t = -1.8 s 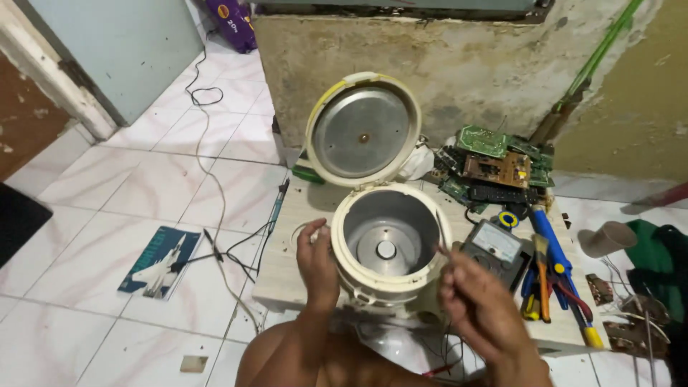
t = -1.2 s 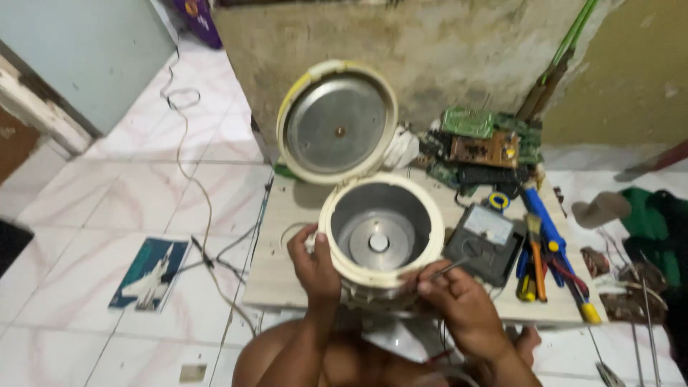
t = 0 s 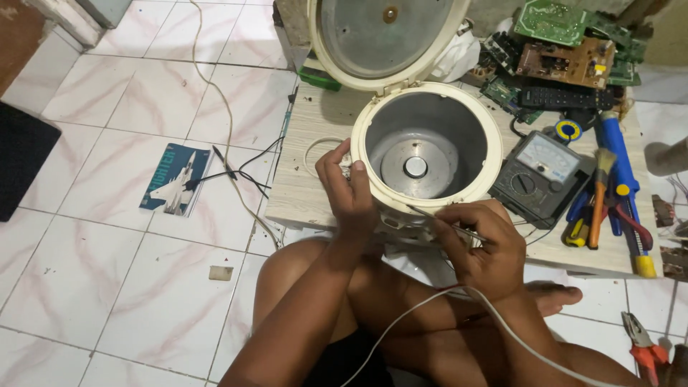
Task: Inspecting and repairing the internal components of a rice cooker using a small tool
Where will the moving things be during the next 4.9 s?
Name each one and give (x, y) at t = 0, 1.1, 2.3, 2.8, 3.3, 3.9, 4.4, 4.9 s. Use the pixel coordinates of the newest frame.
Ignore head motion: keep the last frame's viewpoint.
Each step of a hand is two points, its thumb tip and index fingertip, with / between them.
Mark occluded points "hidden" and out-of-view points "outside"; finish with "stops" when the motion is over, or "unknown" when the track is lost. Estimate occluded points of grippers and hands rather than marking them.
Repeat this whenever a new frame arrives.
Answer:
small thin metal tool: (449, 226) (448, 221) (444, 219) (469, 216) (457, 220) (429, 223) (452, 215) (456, 218)
right hand: (432, 219)/(439, 215) (436, 220)/(435, 215) (435, 216)/(434, 217) (446, 212)/(444, 212) (442, 216)/(445, 223) (417, 217)/(414, 222) (445, 209)/(443, 221) (446, 213)/(442, 216)

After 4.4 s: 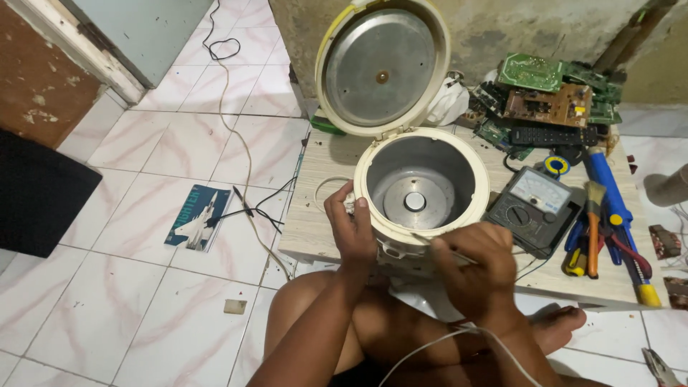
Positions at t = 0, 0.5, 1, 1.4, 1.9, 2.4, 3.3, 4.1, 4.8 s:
small thin metal tool: (443, 246) (447, 249) (422, 245) (454, 248) (455, 246) (498, 236) (508, 225) (475, 224) (408, 244)
right hand: (436, 241)/(436, 252) (437, 245)/(435, 247) (415, 244)/(413, 245) (439, 239)/(439, 246) (442, 242)/(447, 249) (483, 225)/(485, 239) (493, 220)/(490, 222) (452, 225)/(456, 225) (394, 235)/(398, 242)

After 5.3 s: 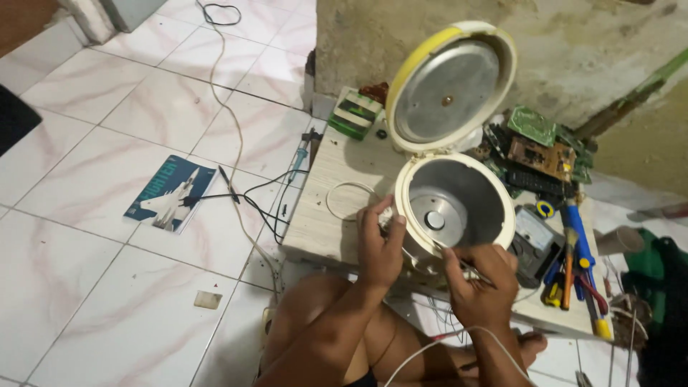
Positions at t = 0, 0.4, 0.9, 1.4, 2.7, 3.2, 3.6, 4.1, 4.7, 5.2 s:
small thin metal tool: (462, 264) (446, 253) (455, 272) (439, 261) (437, 241) (434, 203) (431, 196) (430, 210) (428, 216) (426, 208)
small white tissue wad: (385, 217) (385, 220) (384, 217) (384, 216) (400, 237) stops
left hand: (399, 219)/(390, 200) (400, 217)/(389, 200) (398, 217)/(388, 201) (392, 218)/(391, 201) (406, 239)/(408, 226) stops
right hand: (448, 251)/(451, 264) (425, 238)/(428, 241) (436, 260)/(440, 263) (427, 253)/(427, 255) (420, 223)/(426, 230) (418, 200)/(429, 207) (421, 189)/(425, 197) (420, 199)/(427, 210) (418, 204)/(424, 214) (419, 197)/(427, 211)

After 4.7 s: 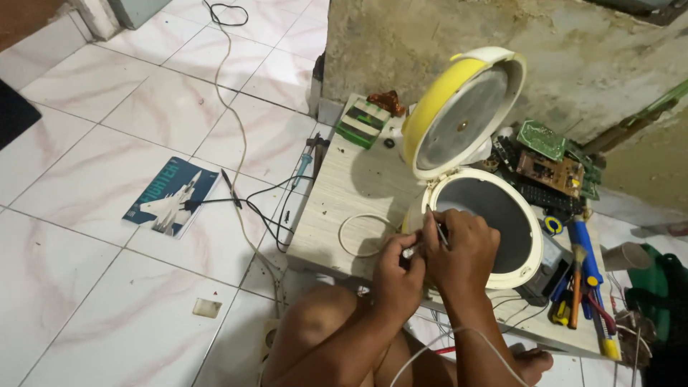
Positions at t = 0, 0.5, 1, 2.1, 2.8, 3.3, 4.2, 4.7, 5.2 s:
white and yellow rice cooker: (477, 220) (473, 220) (469, 222) (484, 227) (495, 233) (484, 226) (458, 227) stops
small thin metal tool: (440, 230) (437, 222) (533, 290) (554, 324) (554, 330) (560, 335) (578, 341) stops
small white tissue wad: (410, 253) (405, 252) (405, 238) hidden hidden hidden (437, 259) (422, 194) (432, 180)
left hand: (416, 252)/(419, 238) (413, 254)/(417, 239) (412, 241)/(407, 226) (499, 305)/(536, 307) (544, 307)/(511, 310) (543, 312)/(567, 304) (428, 250)/(447, 257) (416, 196)/(422, 189) (429, 185)/(428, 175)
right hand: (430, 217)/(435, 228) (430, 210)/(438, 225) (510, 262)/(509, 266) (541, 310)/(543, 290) (543, 317)/(540, 292) (547, 316)/(544, 294) (563, 316)/(566, 305) (556, 314)/(560, 301) (562, 316)/(562, 302)

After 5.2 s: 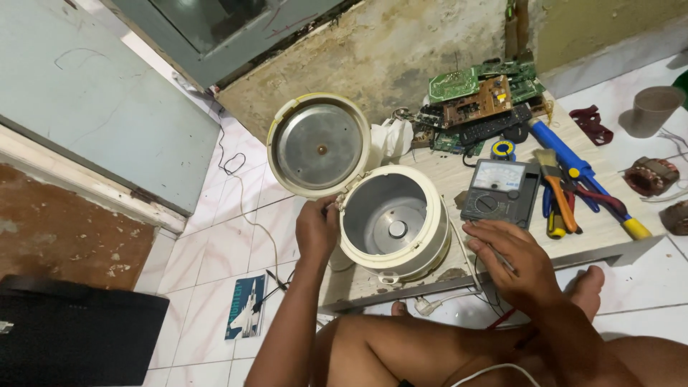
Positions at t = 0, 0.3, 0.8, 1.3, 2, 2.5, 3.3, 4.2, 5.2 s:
white and yellow rice cooker: (389, 215) (389, 215) (389, 215) (389, 215) (401, 215) (399, 215) (400, 214) stops
small thin metal tool: (499, 256) (505, 257) (492, 262) (472, 273) hidden hidden hidden hidden hidden
small white tissue wad: (338, 201) (336, 217) (383, 265) (444, 255) (440, 262) (442, 238) (416, 263) (442, 247) (418, 262)
left hand: (335, 207)/(335, 199) (333, 215)/(333, 209) (385, 270)/(382, 257) (393, 276)/(387, 255) (420, 271)/(409, 249) (412, 273)/(383, 239) (411, 273)/(392, 243) (415, 275)/(396, 249) (420, 272)/(384, 240)
right hand: (474, 242)/(466, 231) (484, 245)/(473, 227) (500, 251)/(475, 240) (452, 262)/(448, 252) (449, 271)/(444, 265) (447, 236)/(443, 234) (427, 265)/(420, 262) (450, 244)/(444, 242) (418, 259)/(422, 260)

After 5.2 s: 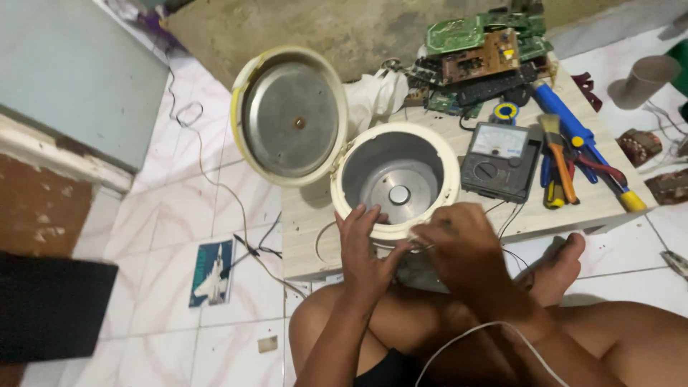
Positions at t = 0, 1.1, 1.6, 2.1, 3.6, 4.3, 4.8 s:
white and yellow rice cooker: (393, 181) (361, 196) (365, 196) (359, 199) (385, 188) (390, 191) (381, 191)
small thin metal tool: hidden (341, 232) hidden hidden hidden (471, 222) (480, 209)
small white tissue wad: (415, 236) (322, 230) (315, 193) (364, 198) (487, 201) (484, 224) (507, 217)
left hand: (414, 246)/(376, 211) (313, 238)/(314, 217) (340, 242)/(310, 219) (341, 245)/(317, 217) (315, 150)/(314, 143) (339, 213)/(326, 198) (312, 190)/(312, 190)
right hand: (415, 233)/(419, 234) (329, 232)/(326, 221) (313, 199)/(328, 194) (367, 204)/(368, 200) (489, 215)/(487, 204) (475, 236)/(482, 206) (501, 220)/(508, 206)

